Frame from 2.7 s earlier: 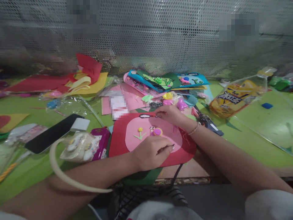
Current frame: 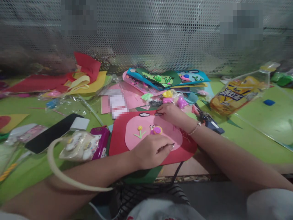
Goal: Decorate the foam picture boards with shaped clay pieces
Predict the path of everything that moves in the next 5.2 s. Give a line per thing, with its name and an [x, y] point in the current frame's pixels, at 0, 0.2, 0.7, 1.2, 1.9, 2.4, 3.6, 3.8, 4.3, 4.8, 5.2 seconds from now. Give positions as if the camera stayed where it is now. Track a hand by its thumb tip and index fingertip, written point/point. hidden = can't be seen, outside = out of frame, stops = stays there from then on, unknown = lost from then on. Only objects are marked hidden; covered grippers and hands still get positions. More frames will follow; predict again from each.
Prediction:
small black clay lump: [174, 144] [173, 144] [174, 144] [174, 143] [173, 143] [164, 128] [166, 134] [165, 133] hidden hidden hidden
left hand: [170, 146]/[172, 151] [170, 146]/[172, 151] [170, 146]/[172, 151] [170, 145]/[171, 151] [170, 145]/[172, 151] [165, 130]/[166, 137] [171, 138]/[169, 140] [172, 137]/[169, 142] [176, 164]/[179, 168] [177, 165]/[178, 167] [178, 164]/[177, 164]

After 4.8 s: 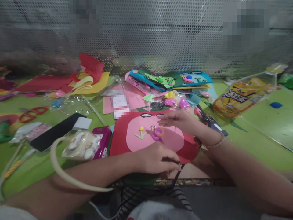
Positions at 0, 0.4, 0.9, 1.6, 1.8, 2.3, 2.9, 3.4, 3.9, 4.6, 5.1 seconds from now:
left hand: [178, 168]/[179, 170] [179, 167]/[178, 166] [172, 145]/[168, 146] [172, 145]/[169, 146] [174, 147]/[169, 148] [181, 168]/[172, 166] [179, 167]/[173, 166] [179, 166]/[172, 165] [180, 167]/[171, 165] [178, 165]/[172, 163] [178, 161]/[172, 160]
right hand: [163, 124]/[158, 121] [163, 126]/[164, 124] [164, 121]/[161, 118] [163, 122]/[159, 120] [162, 123]/[164, 122] [163, 117]/[160, 118] [158, 128]/[157, 129] [158, 128]/[157, 130] [158, 125]/[156, 130] unknown

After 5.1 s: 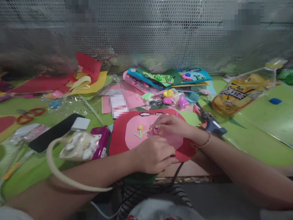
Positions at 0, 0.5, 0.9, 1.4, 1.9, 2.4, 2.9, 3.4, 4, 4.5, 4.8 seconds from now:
left hand: [177, 159]/[171, 158] [175, 157]/[170, 158] [175, 157]/[171, 158] [176, 156]/[170, 158] [175, 154]/[169, 158] [151, 119]/[155, 125] [151, 120]/[156, 122] [151, 120]/[156, 123] [150, 119]/[156, 125] stops
right hand: [155, 126]/[153, 131] [156, 122]/[153, 132] [155, 129]/[154, 132] [155, 128]/[154, 130] [156, 128]/[154, 130] [156, 129]/[155, 131] [160, 133]/[152, 132] [158, 132]/[151, 129] [159, 133]/[156, 132] [159, 131]/[154, 133] [159, 130]/[156, 130]

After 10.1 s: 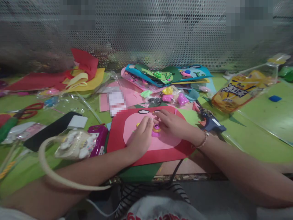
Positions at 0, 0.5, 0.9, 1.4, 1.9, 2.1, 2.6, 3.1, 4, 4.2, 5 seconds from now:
small black clay lump: hidden hidden hidden hidden hidden hidden [163, 129] [161, 125] [158, 123] [155, 118] [156, 120]
left hand: [152, 119]/[156, 124] [151, 118]/[156, 124] [151, 118]/[156, 124] [154, 118]/[155, 123] [164, 130]/[162, 132] [166, 132]/[164, 135] [165, 126]/[161, 138] [163, 124]/[161, 136] [158, 119]/[156, 128] [151, 114]/[151, 124] [152, 119]/[155, 121]
right hand: [161, 123]/[153, 117] [160, 121]/[154, 115] [160, 121]/[154, 115] [160, 124]/[150, 119] [162, 132]/[154, 129] [164, 134]/[159, 131] [165, 134]/[166, 135] [163, 129]/[164, 132] [163, 122]/[165, 124] [164, 115]/[164, 116] [162, 119]/[160, 120]

